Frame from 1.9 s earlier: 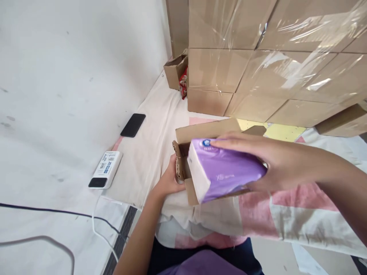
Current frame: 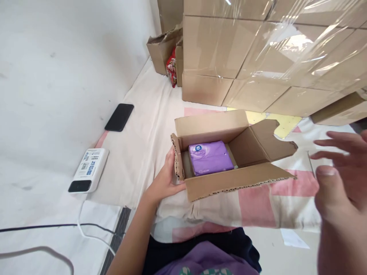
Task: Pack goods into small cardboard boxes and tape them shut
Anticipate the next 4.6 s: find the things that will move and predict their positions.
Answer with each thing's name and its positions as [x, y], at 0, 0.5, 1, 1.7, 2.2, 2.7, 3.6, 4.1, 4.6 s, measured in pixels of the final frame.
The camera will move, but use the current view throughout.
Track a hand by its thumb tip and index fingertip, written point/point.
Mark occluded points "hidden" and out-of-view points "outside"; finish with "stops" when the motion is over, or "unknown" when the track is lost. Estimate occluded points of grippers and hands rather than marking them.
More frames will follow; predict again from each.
small cardboard box: hidden [227, 149] [229, 150] [226, 151] [214, 150] [224, 153] [220, 152] stops
right hand: [306, 161]/[331, 126] [284, 166]/[276, 146] [286, 150]/[287, 137] [299, 163]/[289, 141] outside/[360, 162] [366, 171]/[347, 175] [341, 173]/[341, 174] [354, 174]/[349, 177] [355, 186]/[346, 188]

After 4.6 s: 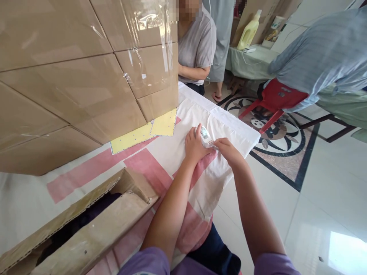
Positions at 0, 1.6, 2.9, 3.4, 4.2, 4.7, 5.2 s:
left hand: [211, 147]/[200, 124] [214, 149]/[214, 146] [216, 149]/[212, 154] [211, 153]/[208, 158] [206, 175]/[207, 174] stops

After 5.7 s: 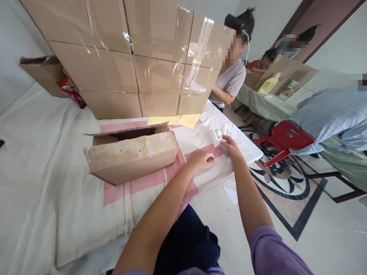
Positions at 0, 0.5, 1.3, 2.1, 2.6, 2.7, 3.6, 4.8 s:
strip of clear tape: hidden hidden hidden hidden [183, 188] [166, 200] [94, 158] [125, 146]
left hand: [212, 162]/[212, 165] [210, 163]/[210, 166] [208, 160]/[207, 165] [209, 159]/[210, 164] [187, 193]/[184, 193] [170, 208]/[167, 208] [93, 151]/[99, 156] [123, 149]/[123, 147]
right hand: [219, 142]/[220, 139] [231, 143]/[228, 149] [223, 145]/[221, 148] [218, 147]/[220, 153] [182, 192]/[181, 199] [165, 206]/[165, 212] [138, 147]/[136, 134] [139, 148]/[137, 134]

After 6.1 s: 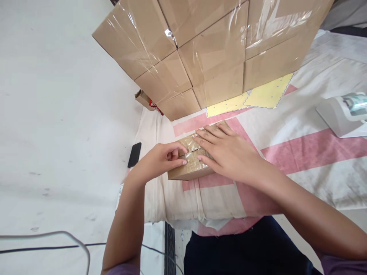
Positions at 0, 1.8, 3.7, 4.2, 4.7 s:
small cardboard box: [198, 153] outside hidden hidden hidden
small cardboard box: [143, 99] [143, 99] [148, 92] [139, 102] [122, 121]
red snack packet: [155, 107] [155, 107] [155, 107] [150, 99] [131, 124]
left hand: [186, 161]/[186, 157] [198, 139]/[198, 144] [156, 104]/[140, 102] unknown
right hand: [198, 154]/[194, 138] outside [155, 121]/[154, 113] [152, 116]/[153, 113] [133, 162]/[131, 156]

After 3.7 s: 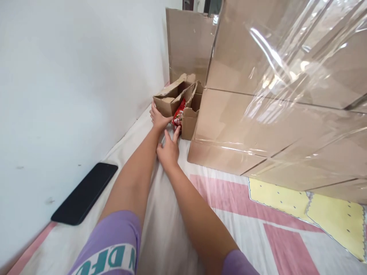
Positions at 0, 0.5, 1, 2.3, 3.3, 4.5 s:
small cardboard box: [172, 98] [159, 110] [108, 156] hidden hidden hidden
red snack packet: [179, 115] [178, 116] [155, 257] hidden outside hidden
right hand: [160, 144]/[164, 131] [162, 136]/[165, 132] outside unknown

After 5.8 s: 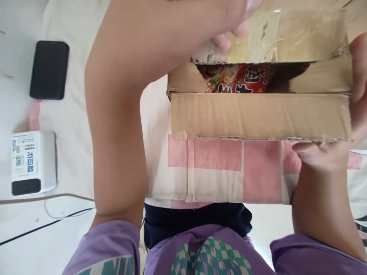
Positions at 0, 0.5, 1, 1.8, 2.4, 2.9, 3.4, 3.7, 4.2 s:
small cardboard box: [261, 80] [254, 74] [248, 70] [236, 84] [226, 85] [202, 80] stops

